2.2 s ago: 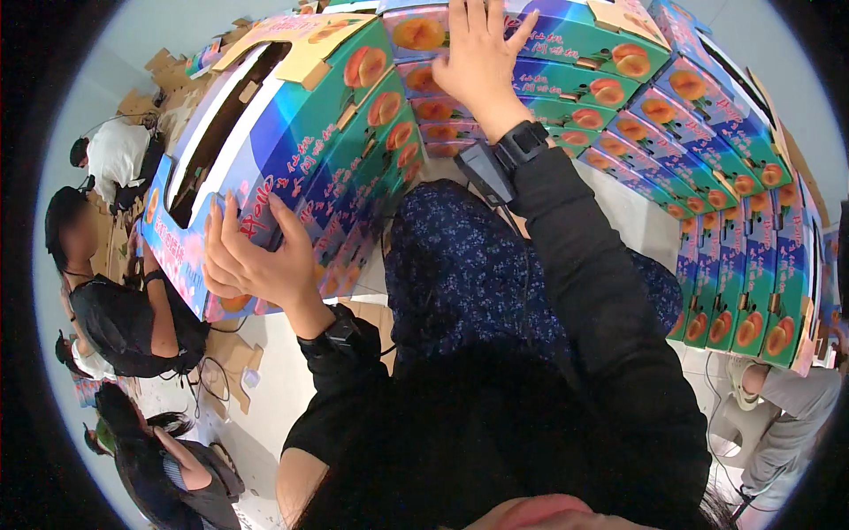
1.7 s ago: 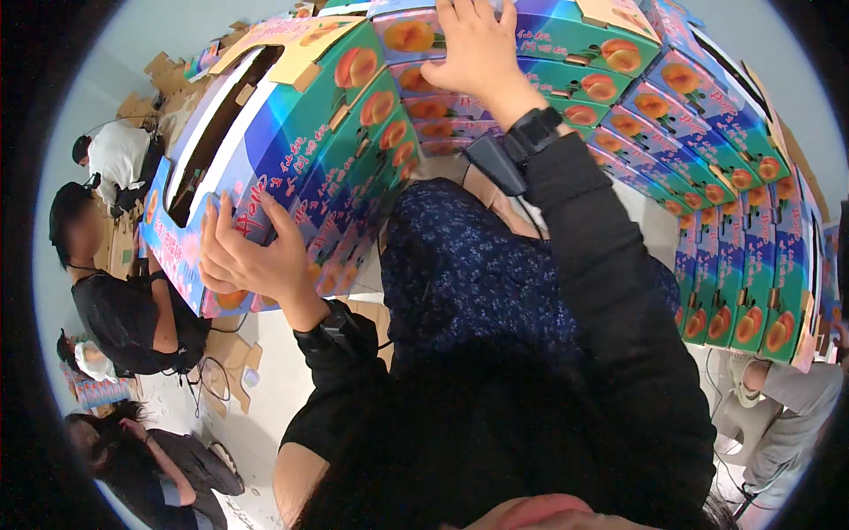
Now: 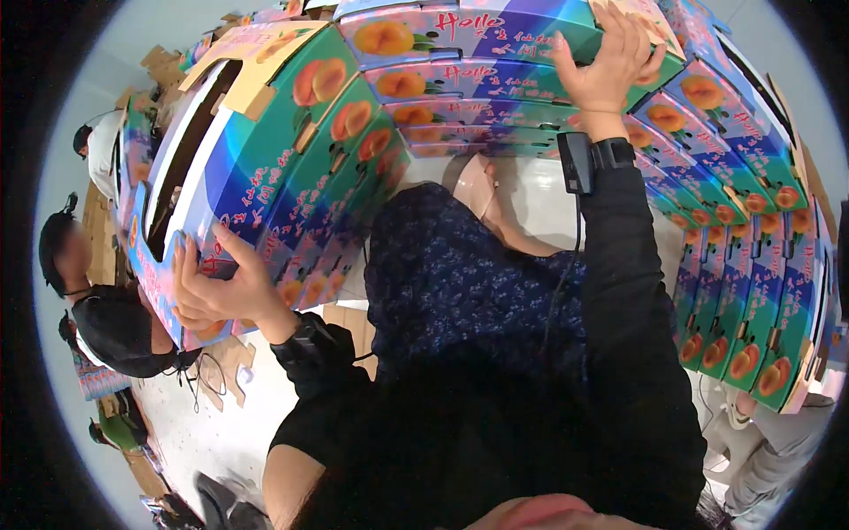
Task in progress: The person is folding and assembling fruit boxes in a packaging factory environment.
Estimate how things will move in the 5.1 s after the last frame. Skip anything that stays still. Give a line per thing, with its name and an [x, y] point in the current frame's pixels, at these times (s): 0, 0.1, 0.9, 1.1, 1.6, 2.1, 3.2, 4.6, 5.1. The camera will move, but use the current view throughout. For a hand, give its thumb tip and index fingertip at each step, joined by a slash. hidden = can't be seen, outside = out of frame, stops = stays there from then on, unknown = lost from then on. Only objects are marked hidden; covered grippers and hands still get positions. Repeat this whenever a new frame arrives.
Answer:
blue and green peach box: [135, 152] [135, 152] [135, 152] [135, 152] [161, 146] [140, 204] [151, 182] [679, 314] [814, 341]
blue and green peach box: [232, 166] [232, 166] [232, 166] [232, 166] [232, 166] [237, 249] [230, 225] [208, 258] [208, 258]
blue and green peach box: [295, 205] [295, 205] [295, 205] [295, 205] [295, 205] [286, 260] [276, 241] [277, 261] [277, 261]
left hand: [215, 222]/[191, 241] [216, 219]/[193, 238] [377, 393]/[358, 369] [311, 400]/[281, 387] [141, 316]/[128, 324] [150, 380]/[149, 310] [153, 348]/[142, 318] [449, 343]/[499, 211] [532, 324]/[548, 217]
right hand: [561, 39]/[600, 2] [563, 40]/[601, 4] [569, 42]/[606, 14] [556, 37]/[592, 9] [251, 32]/outside outside [225, 23]/outside [735, 445]/[752, 417] [760, 452]/[774, 421]

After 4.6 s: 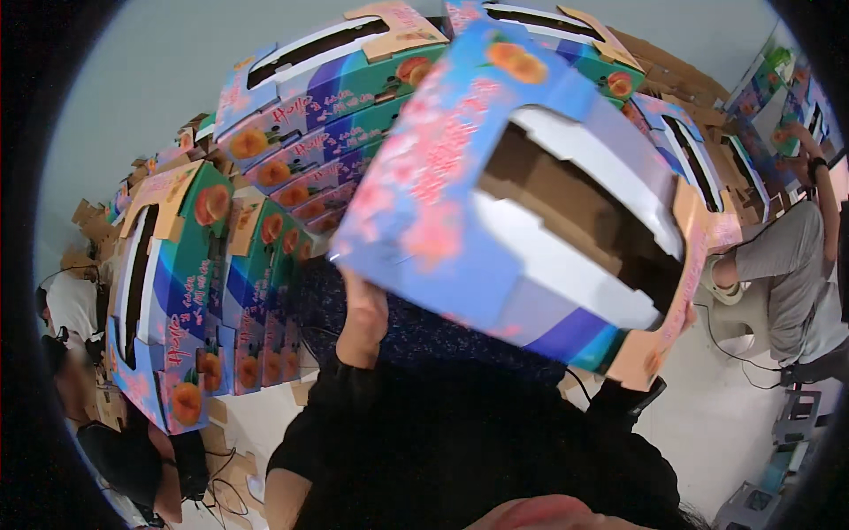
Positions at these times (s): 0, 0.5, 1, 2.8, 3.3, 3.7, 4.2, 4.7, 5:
blue and green peach box: [524, 212] [734, 167] [717, 156] [653, 168] stops
blue and green peach box: [162, 291] [162, 291] [162, 291] [186, 299] [194, 308] [193, 309] [202, 304] stops
blue and green peach box: [212, 298] [212, 298] [212, 298] [249, 321] [253, 333] [252, 330] [259, 326] [253, 329] [222, 298]
left hand: [346, 320]/[358, 224] [419, 292]/[377, 203] [358, 285]/[328, 233] [219, 397]/[216, 381] [219, 395]/[216, 385] [214, 401]/[210, 389] [215, 398]/[209, 383] [221, 398]/[214, 387] [182, 465]/[170, 435]
right hand: [723, 299]/[713, 263] [763, 291]/[754, 258] [761, 237]/[765, 204] [257, 213]/[252, 202] [260, 210]/[252, 199] [254, 217]/[263, 223] [267, 214]/[264, 195] [304, 175]/[297, 178] [296, 146]/[277, 159]

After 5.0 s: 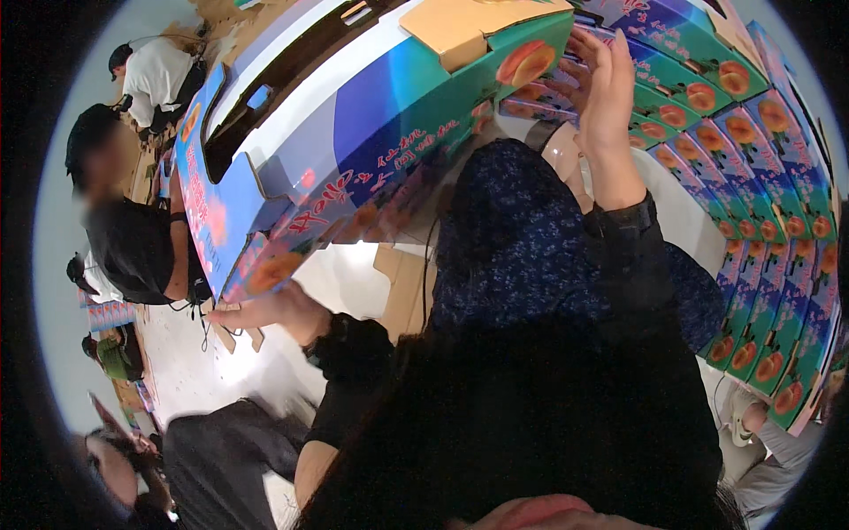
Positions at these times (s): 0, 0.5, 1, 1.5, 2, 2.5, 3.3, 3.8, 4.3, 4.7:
blue and green peach box: [358, 126] [347, 125] [328, 77] [334, 84] [340, 81] [353, 62] stops
left hand: [214, 295]/[215, 252] [201, 286]/[205, 259] [190, 244]/[196, 210] [203, 233]/[210, 198] [209, 227]/[215, 193] [212, 223]/[225, 181] [293, 199]/[294, 186] [293, 204]/[292, 191] [292, 195]/[295, 180] [314, 198]/[320, 188]
right hand: [619, 42]/[565, 29] outside outside outside outside [571, 143]/[572, 133] [615, 203]/[612, 200] [606, 207]/[604, 205] [603, 213]/[602, 210] [604, 217]/[604, 213]

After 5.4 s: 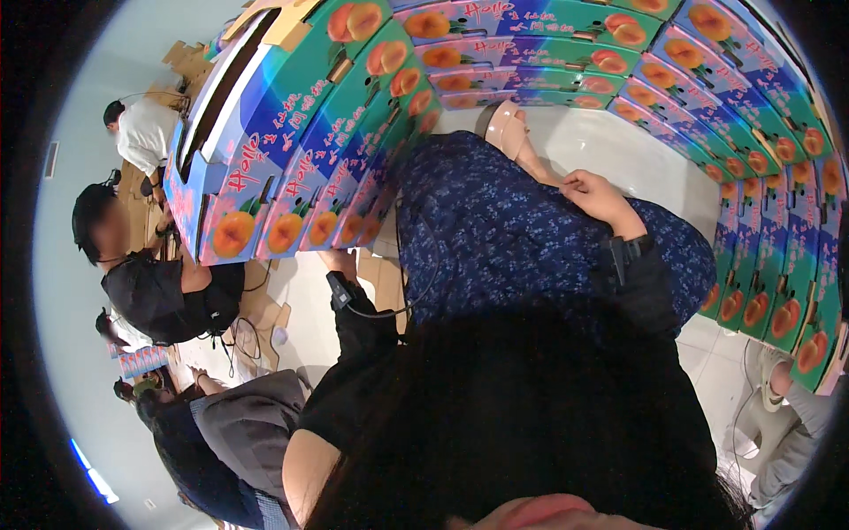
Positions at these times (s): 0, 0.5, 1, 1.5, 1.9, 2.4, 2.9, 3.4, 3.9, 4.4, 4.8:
left hand: [312, 227]/[325, 214] [311, 241]/[340, 242] [308, 235]/[351, 201] [307, 229]/[338, 191] [310, 236]/[336, 202] [309, 228]/[328, 200] [308, 231]/[330, 200] [320, 245]/[303, 244] [374, 210]/[304, 248] [366, 209]/[307, 253] [367, 206]/[306, 250]

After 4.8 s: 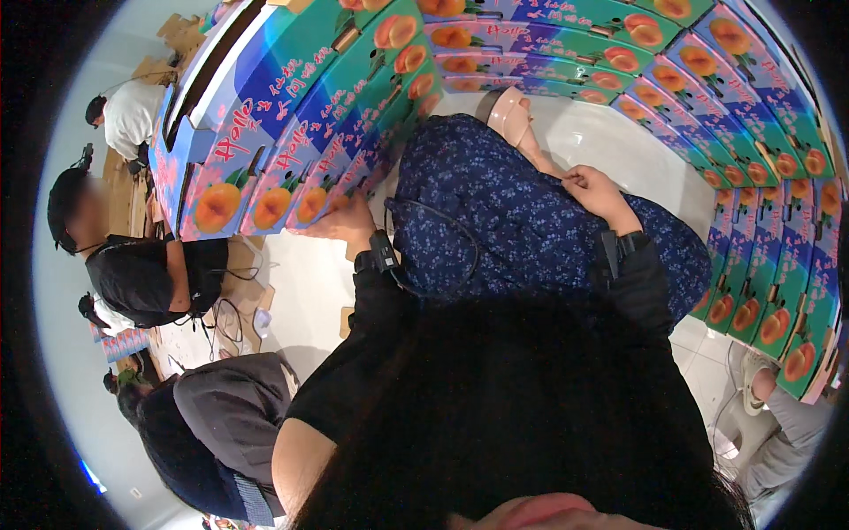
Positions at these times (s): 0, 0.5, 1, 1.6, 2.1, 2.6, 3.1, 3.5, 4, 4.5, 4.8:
pink and lavender peach box: hidden [187, 89] [187, 89] [187, 89] [187, 89] [184, 102] [275, 99] [458, 90] [550, 146] [554, 157] [555, 158]
left hand: [359, 186]/[294, 229] [357, 186]/[296, 232] [333, 203]/[286, 218] [325, 209]/[311, 189] [190, 286]/[198, 227] [123, 268]/[128, 229] [185, 359]/[155, 296] [259, 278]/[263, 208] [407, 227]/[389, 131] [408, 241]/[397, 137] [408, 246]/[396, 143]
right hand: [566, 185]/[568, 180] [566, 184]/[569, 179] [566, 185]/[568, 180] [565, 183]/[568, 177] [470, 77]/[462, 52] outside [635, 1]/outside [675, 191]/[673, 153] [687, 253]/[701, 206] [753, 200]/[768, 97] [728, 186]/[679, 96]

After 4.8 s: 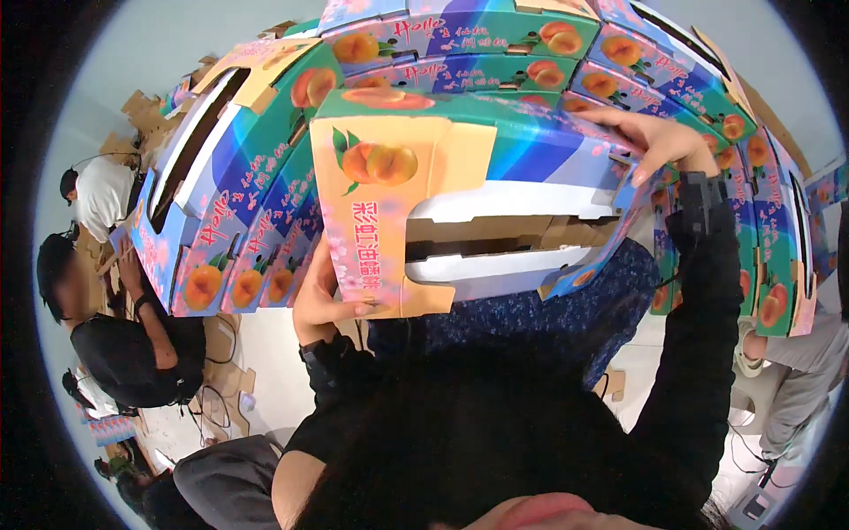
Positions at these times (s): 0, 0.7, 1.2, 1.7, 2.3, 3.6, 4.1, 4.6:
pink and lavender peach box: [484, 212] [479, 210] [469, 175] [468, 178] [469, 182] [513, 228] [519, 224] [520, 197]
left hand: [369, 311]/[346, 225] [372, 293]/[351, 213] [354, 238]/[343, 189] [365, 248]/[349, 192] [354, 269]/[337, 210] [342, 211]/[374, 203] [313, 237]/[337, 216] [298, 237]/[351, 185]
right hand: [633, 187]/[575, 126] [625, 178]/[651, 117] [572, 275]/[545, 273] [573, 242]/[526, 222] [575, 258]/[538, 230] [658, 286]/[659, 267] [665, 296]/[663, 280] [674, 270]/[656, 245]

